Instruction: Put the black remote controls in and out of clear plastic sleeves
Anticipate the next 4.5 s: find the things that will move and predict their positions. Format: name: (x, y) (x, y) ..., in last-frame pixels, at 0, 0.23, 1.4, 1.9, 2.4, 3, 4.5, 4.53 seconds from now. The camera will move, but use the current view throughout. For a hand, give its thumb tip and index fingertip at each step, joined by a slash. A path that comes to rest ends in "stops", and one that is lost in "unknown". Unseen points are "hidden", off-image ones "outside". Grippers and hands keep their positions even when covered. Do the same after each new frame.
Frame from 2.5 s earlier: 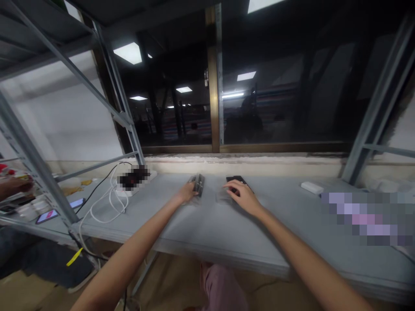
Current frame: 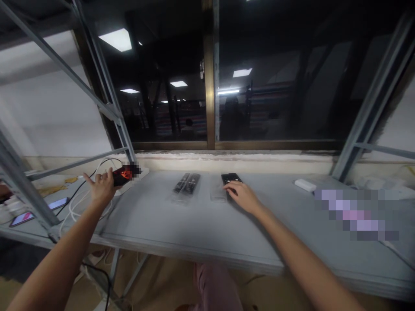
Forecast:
black remote control: (234, 179) (234, 179) (234, 179) (234, 179) hidden hidden (244, 173) (244, 172)
clear plastic sleeve: (217, 190) (217, 190) (217, 190) (219, 188) (236, 161) (225, 175) (205, 173) (205, 173)
left hand: (118, 183)/(111, 168) (118, 185)/(113, 168) (123, 180)/(120, 177) (163, 154)/(164, 158) (222, 164)/(235, 173) (215, 168)/(228, 169) (199, 167)/(211, 166) (198, 167)/(211, 166)
right hand: (229, 189)/(222, 190) (230, 190)/(222, 191) (225, 193)/(221, 190) (229, 192)/(225, 194) (242, 180)/(238, 179) (234, 187)/(232, 178) (249, 174)/(241, 175) (249, 173)/(240, 174)

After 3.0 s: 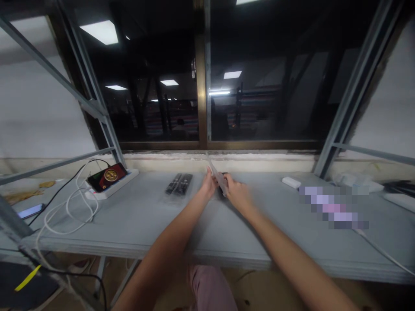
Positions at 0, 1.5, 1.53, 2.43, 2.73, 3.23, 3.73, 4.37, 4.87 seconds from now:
black remote control: hidden (236, 173) (236, 172) (216, 180) (208, 178) (207, 176) (209, 177) (213, 172) (210, 174)
clear plastic sleeve: (217, 175) (197, 174) (197, 174) (183, 168) (180, 169) (181, 166) (189, 164) (213, 169) (211, 177)
left hand: (207, 168)/(221, 169) (191, 168)/(203, 166) (191, 168)/(203, 166) (180, 163)/(186, 162) (179, 162)/(185, 162) (187, 160)/(193, 159) (198, 162)/(205, 163) (213, 170)/(218, 166) (209, 166)/(219, 166)
right hand: (227, 186)/(224, 178) (241, 174)/(233, 174) (241, 172)/(232, 173) (227, 186)/(219, 177) (218, 187)/(212, 177) (218, 187)/(215, 173) (214, 191)/(215, 171) (218, 186)/(214, 171) (216, 188)/(214, 175)

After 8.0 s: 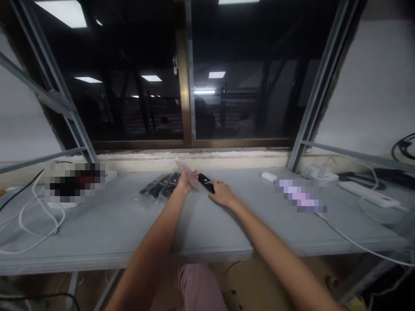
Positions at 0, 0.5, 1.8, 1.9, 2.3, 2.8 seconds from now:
black remote control: (207, 183) (207, 166) (197, 178) (195, 180) (199, 172) (207, 173)
clear plastic sleeve: (187, 175) (179, 173) (171, 166) (172, 166) (196, 168) (208, 176)
left hand: (181, 168)/(196, 167) (172, 170)/(185, 165) (176, 164)/(186, 161) (177, 164)/(188, 162) (197, 164)/(204, 164) (213, 176)/(218, 176)
right hand: (212, 194)/(211, 185) (210, 176)/(207, 170) (204, 188)/(201, 173) (200, 194)/(200, 173) (203, 186)/(204, 168) (212, 178)/(210, 175)

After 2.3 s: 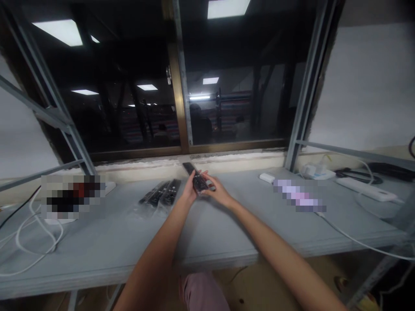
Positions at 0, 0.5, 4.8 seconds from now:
black remote control: (197, 178) (205, 179) (193, 195)
clear plastic sleeve: (194, 175) (207, 181) (192, 200)
left hand: (194, 170)/(202, 170) (211, 181)/(216, 181) (198, 190)/(190, 190)
right hand: (202, 192)/(202, 174) (210, 184)/(208, 180) (211, 182)/(211, 184)

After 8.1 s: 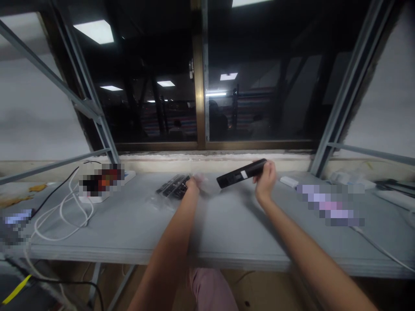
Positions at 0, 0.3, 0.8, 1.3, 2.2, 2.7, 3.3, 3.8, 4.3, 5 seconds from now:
black remote control: (182, 188) (182, 188) (182, 188) (182, 188) (190, 186) (210, 178) (213, 179) (210, 173) (208, 172) (216, 172)
black remote control: (242, 174) (240, 167) (229, 181) (222, 184) (221, 188) stops
clear plastic sleeve: (180, 193) (180, 193) (180, 193) (180, 193) (189, 192) (210, 181) (212, 180) (210, 175) (208, 174) (213, 172)
clear plastic sleeve: (206, 183) (208, 191) stops
left hand: (196, 177)/(197, 174) (204, 174)/(198, 172) (214, 185)/(211, 181) (210, 181)/(208, 180) (195, 185)/(190, 182) unknown
right hand: (269, 163)/(260, 165) (259, 163)/(256, 165) (227, 182)/(227, 182) (223, 193)/(220, 188) (221, 195)/(217, 188) (223, 186)/(218, 180) (223, 186)/(220, 184) (224, 185)/(220, 184) (226, 182)/(221, 178) (230, 181)/(221, 175)

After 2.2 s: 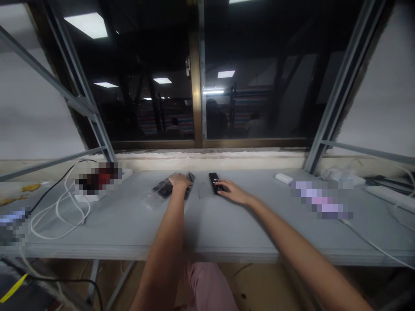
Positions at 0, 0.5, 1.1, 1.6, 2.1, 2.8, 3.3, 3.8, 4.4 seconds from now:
black remote control: (187, 184) (206, 175) (210, 176) (207, 170) (205, 170) (213, 169) (213, 174) (237, 167) (226, 179)
clear plastic sleeve: (186, 189) (207, 178) (209, 177) (207, 172) (205, 171) (209, 170) (206, 172) (190, 177) (205, 187)
right hand: (218, 192)/(214, 185) (219, 183)/(215, 177) (220, 183)/(217, 181) (220, 182)/(217, 181) (222, 179)/(218, 175) (227, 178)/(218, 173) (222, 182)/(217, 177) (261, 159)/(256, 158) (225, 182)/(226, 182)

